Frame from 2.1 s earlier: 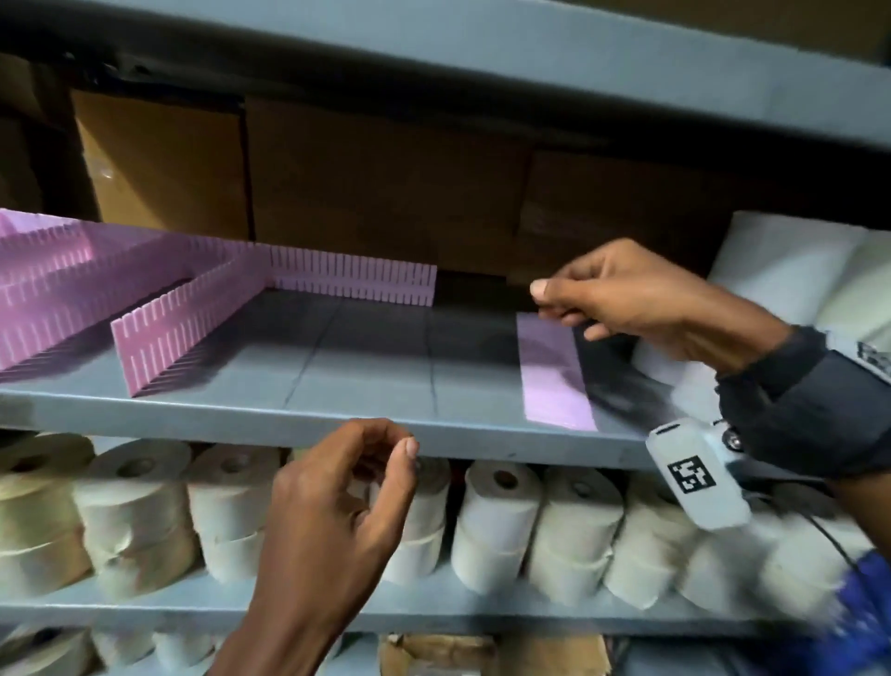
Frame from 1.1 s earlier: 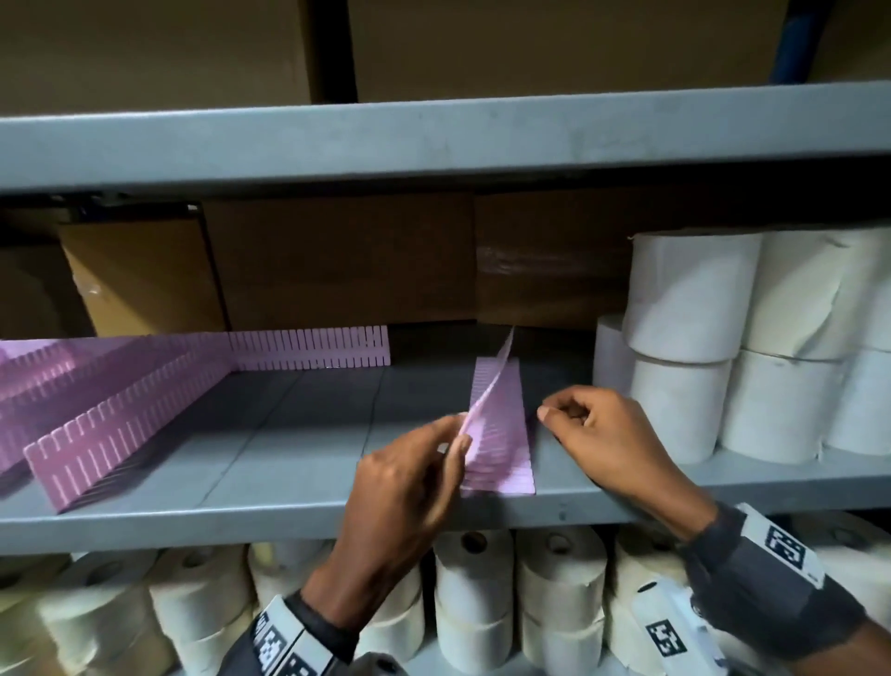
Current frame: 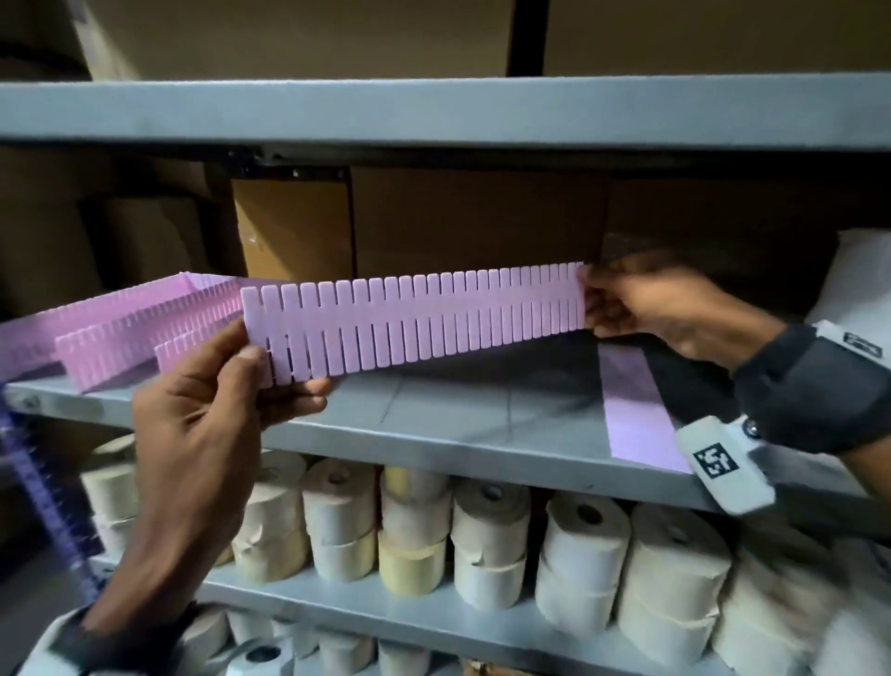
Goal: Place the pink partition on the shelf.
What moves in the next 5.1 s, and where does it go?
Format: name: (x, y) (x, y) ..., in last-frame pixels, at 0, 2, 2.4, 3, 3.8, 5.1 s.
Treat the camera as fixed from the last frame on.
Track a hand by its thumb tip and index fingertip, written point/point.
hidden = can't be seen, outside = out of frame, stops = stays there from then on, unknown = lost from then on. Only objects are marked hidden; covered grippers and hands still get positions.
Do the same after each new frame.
pink slotted partition strip: (425, 318) (362, 334) (407, 349) stops
pink slotted partition strip: (636, 407) (636, 407) (636, 407) (636, 407) (636, 407) (580, 376)
right hand: (578, 270)/(573, 288) (426, 272)/(427, 281) (427, 289)/(439, 299) (426, 287)/(439, 288) (443, 266)/(456, 239) (659, 352)/(665, 357)

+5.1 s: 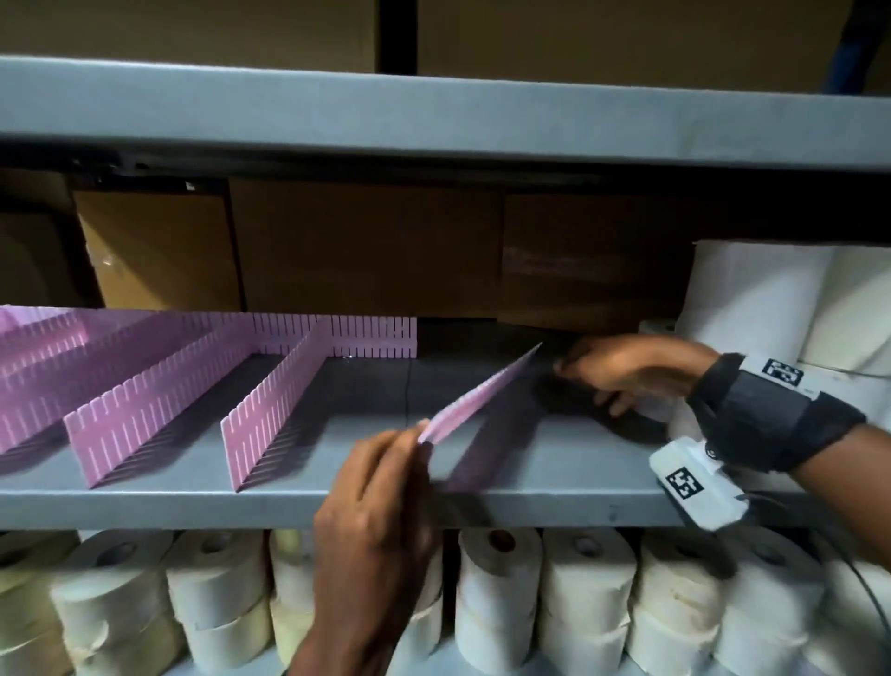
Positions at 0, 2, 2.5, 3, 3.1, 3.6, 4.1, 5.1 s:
pink slotted partition strip: (480, 394) (358, 335) (362, 391) (403, 395) (403, 399) (405, 394) (406, 397) (303, 405)
left hand: (419, 459)/(426, 432) (342, 375)/(349, 330) unknown
right hand: (555, 364)/(562, 367) (407, 270)/(404, 273) (403, 310)/(404, 311) (406, 323)/(412, 323) (405, 322)/(411, 322) (406, 315)/(412, 328) (402, 314)/(410, 335) (152, 254)/(213, 275)

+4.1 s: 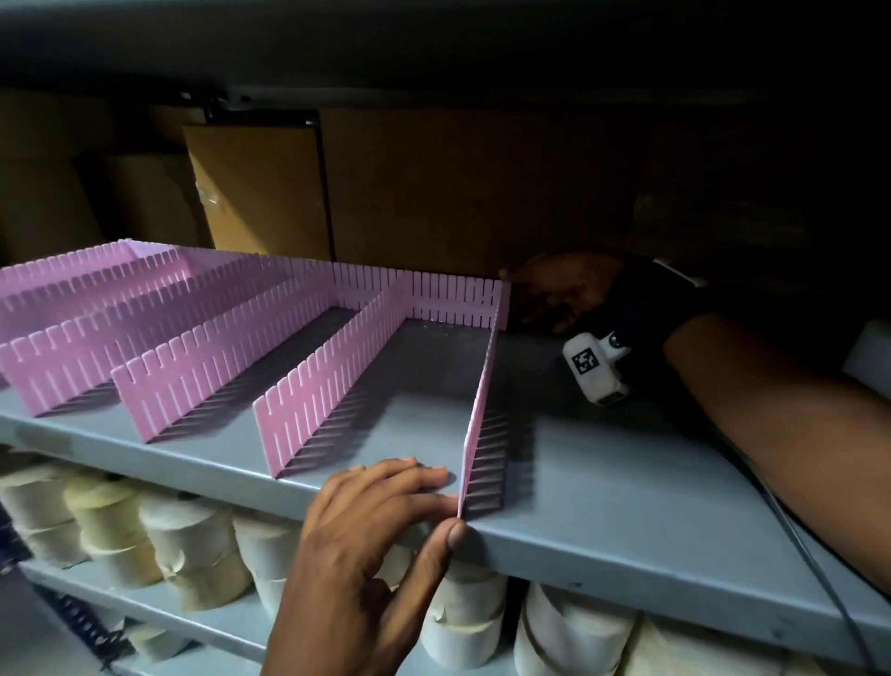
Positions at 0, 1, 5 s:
pink slotted partition strip: (483, 390) (519, 371) (519, 371)
left hand: (463, 530)/(464, 522) outside outside
right hand: (494, 277)/(501, 302) (108, 185)/(228, 219) (179, 250)/(191, 243)

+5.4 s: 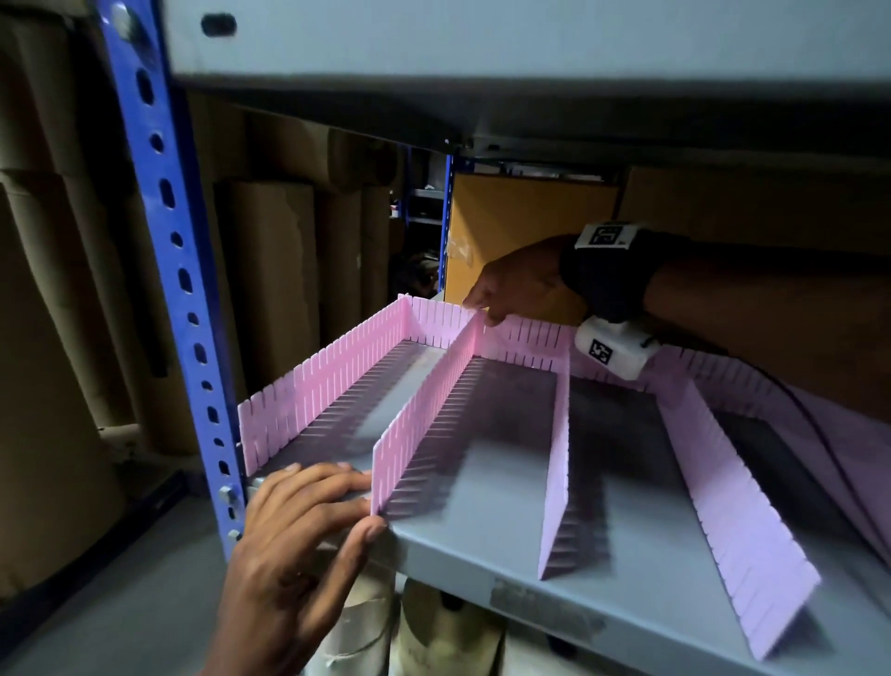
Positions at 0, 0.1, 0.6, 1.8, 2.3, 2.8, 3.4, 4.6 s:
left hand: (379, 530)/(383, 524) (377, 523)/(383, 511) (461, 586)/(477, 585) (546, 590)/(544, 582) unknown
right hand: (494, 323)/(476, 309) (494, 312)/(481, 294) (583, 332)/(579, 338) (584, 347)/(562, 318) unknown

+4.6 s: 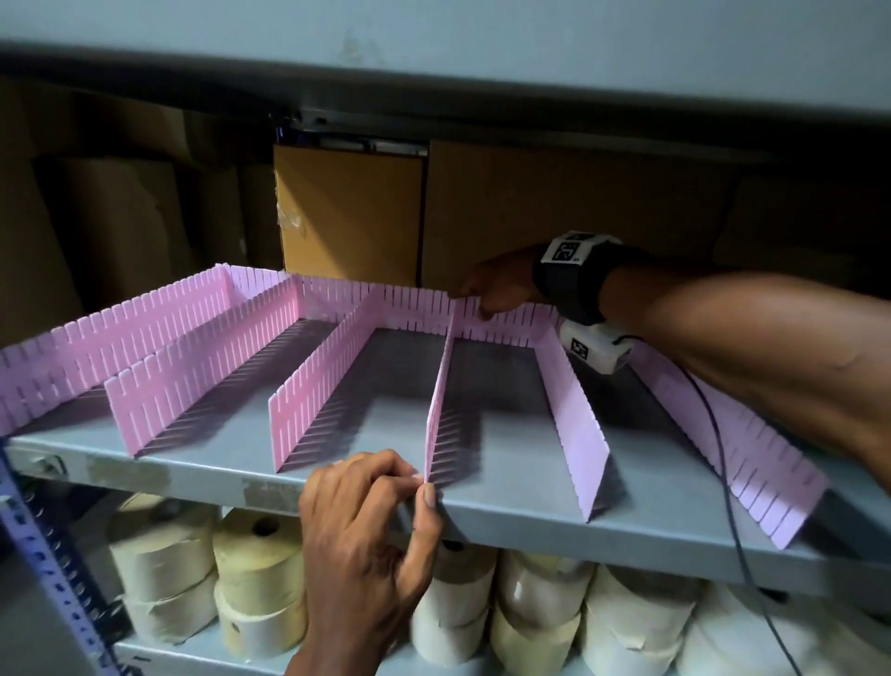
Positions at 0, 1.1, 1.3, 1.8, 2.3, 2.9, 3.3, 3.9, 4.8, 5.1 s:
left hand: (425, 483)/(416, 495) (606, 528)/(600, 522) (596, 518)/(584, 510) (580, 522)/(576, 524) (585, 523)/(587, 528) (618, 534)/(591, 520) (797, 557)/(771, 537) (791, 550)/(771, 549) (787, 561)/(767, 549) (779, 635)/(770, 606)
right hand: (483, 312)/(458, 291) (583, 290)/(568, 280) (573, 291)/(559, 283) (572, 318)/(540, 305) (574, 319)/(548, 306) (642, 302)/(612, 286) (667, 339)/(638, 327) (673, 335)/(637, 320) (707, 342)/(670, 311) (868, 351)/(839, 319)

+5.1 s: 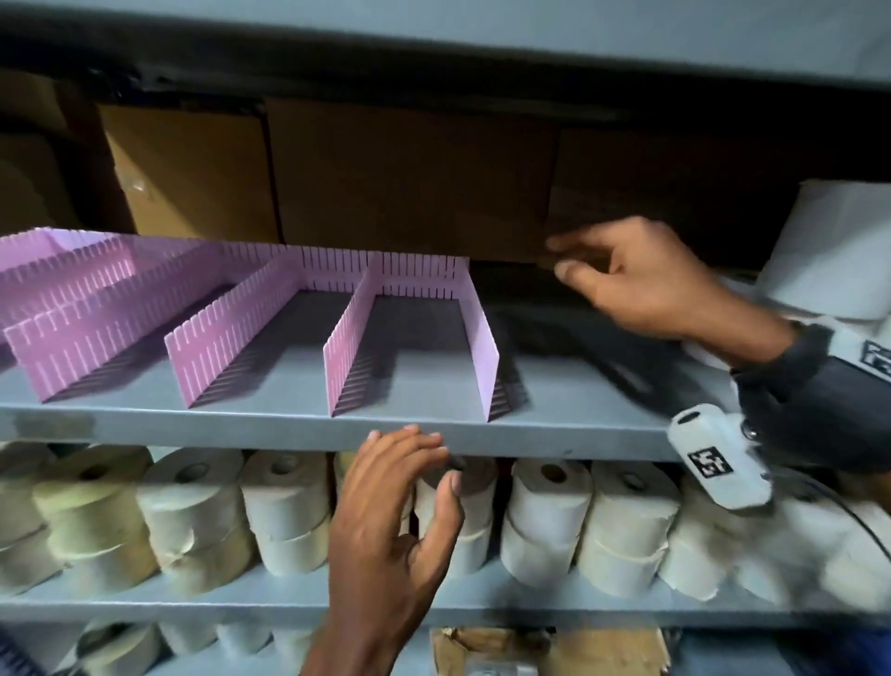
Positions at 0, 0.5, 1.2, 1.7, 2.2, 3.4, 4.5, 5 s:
left hand: (450, 477)/(451, 458) (321, 443)/(320, 431) (328, 419)/(322, 419) (326, 429)/(325, 423) (145, 418)/(149, 413) (174, 417)/(187, 414) (27, 401)/(40, 405) (40, 403)/(43, 413)
right hand: (557, 257)/(547, 234) (504, 418)/(505, 410) (491, 412)/(499, 418) (505, 421)/(516, 410) (333, 415)/(346, 408) (339, 411)/(344, 416) (195, 399)/(205, 408) (202, 403)/(208, 406)

